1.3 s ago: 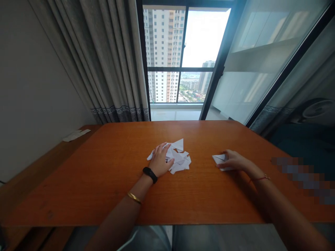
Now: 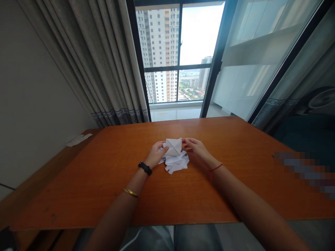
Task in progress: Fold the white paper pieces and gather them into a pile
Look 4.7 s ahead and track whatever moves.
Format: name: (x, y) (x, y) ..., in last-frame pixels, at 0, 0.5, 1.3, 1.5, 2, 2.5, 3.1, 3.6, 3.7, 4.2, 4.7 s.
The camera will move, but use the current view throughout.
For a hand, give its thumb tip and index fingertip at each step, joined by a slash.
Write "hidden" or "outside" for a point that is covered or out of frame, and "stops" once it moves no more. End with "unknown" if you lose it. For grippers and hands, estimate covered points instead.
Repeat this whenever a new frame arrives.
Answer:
pile of white paper pieces: (175, 161) (175, 159) (175, 158) (171, 152) (171, 153) (171, 159) (172, 158) (172, 159) (171, 158) (174, 157) (174, 157)
folded white paper square: (174, 146) (195, 142) (190, 147) (192, 147) (185, 152) stops
folded white paper triangle: (176, 143) (176, 143) (176, 143) (176, 143) (180, 142) (179, 130) hidden hidden hidden hidden hidden
left hand: (170, 147)/(170, 148) (170, 146)/(167, 145) (167, 151)/(167, 141) (162, 145)/(159, 138) (159, 140)/(159, 138) (161, 146)/(156, 138) (160, 145)/(156, 136) (154, 140)/(148, 136) (157, 140)/(151, 136) (172, 168)/(163, 141) (170, 163)/(159, 142)
right hand: (185, 140)/(183, 143) (198, 137)/(198, 138) (195, 144)/(193, 141) (197, 145)/(196, 142) (179, 146)/(183, 138) (178, 139)/(178, 130) (181, 142)/(181, 135) (163, 142)/(163, 144) (168, 139)/(168, 139) (180, 141)/(180, 142) (179, 140)/(178, 137)

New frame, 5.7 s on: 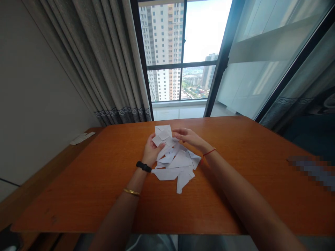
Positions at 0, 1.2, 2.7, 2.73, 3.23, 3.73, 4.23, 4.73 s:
pile of white paper pieces: (174, 158) (177, 163) (181, 157) (181, 157) (180, 160) (172, 162) (167, 163) (164, 163)
left hand: (166, 144)/(158, 134) (167, 158)/(162, 143) (167, 152)/(171, 142) (166, 152)/(170, 142) (178, 156)/(174, 137) (180, 175)/(169, 143) (172, 165)/(163, 142) (172, 167)/(163, 138)
right hand: (175, 136)/(173, 133) (192, 150)/(187, 139) (202, 148)/(203, 139) (202, 147)/(203, 138) (190, 151)/(191, 149) (172, 146)/(168, 145) (184, 174)/(178, 154) (180, 165)/(176, 150)

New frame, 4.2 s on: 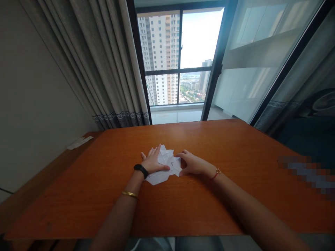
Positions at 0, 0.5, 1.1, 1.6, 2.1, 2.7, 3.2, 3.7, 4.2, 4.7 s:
pile of white paper pieces: (164, 166) (161, 166) (162, 164) (158, 158) (129, 140) stops
left hand: (169, 168)/(160, 145) (169, 169)/(161, 142) (159, 177)/(153, 147) (172, 163)/(171, 153) (138, 135)/(136, 133) (175, 161)/(177, 159) (174, 165)/(170, 169) (175, 168)/(171, 170) (173, 167)/(172, 169) (175, 174)/(172, 171)
right hand: (181, 176)/(175, 157) (177, 167)/(173, 153) (168, 164)/(168, 151) (186, 146)/(187, 139) (186, 151)/(185, 143) (174, 160)/(172, 154) (171, 166)/(169, 165) (173, 164)/(175, 166) (174, 166)/(175, 168) (173, 168)/(174, 169)

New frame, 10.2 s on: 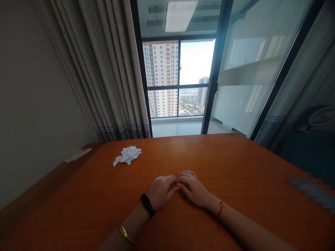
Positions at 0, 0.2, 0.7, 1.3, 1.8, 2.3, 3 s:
left hand: (178, 187)/(177, 187) (178, 187)/(176, 188) (179, 187)/(177, 189) (179, 185)/(178, 185) (175, 175)/(174, 176) (178, 183)/(180, 186) (178, 183)/(180, 185)

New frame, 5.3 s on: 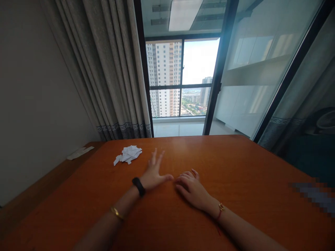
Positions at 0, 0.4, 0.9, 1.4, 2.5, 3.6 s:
pile of white paper pieces: (130, 154) (132, 152) (131, 155) (143, 160) (169, 179) (168, 175)
small white paper scrap: (117, 160) (117, 160) (117, 160) (117, 160) (130, 159) hidden
left hand: (170, 181)/(163, 158) (138, 147)/(125, 145) (139, 152)/(131, 149) (149, 161)/(143, 155) (129, 160)/(128, 157) (156, 164)/(154, 158)
right hand: (178, 186)/(176, 186) (178, 186)/(176, 185) (178, 186)/(176, 185) (178, 185)/(176, 184) (174, 193)/(170, 181) (191, 176)/(189, 162)

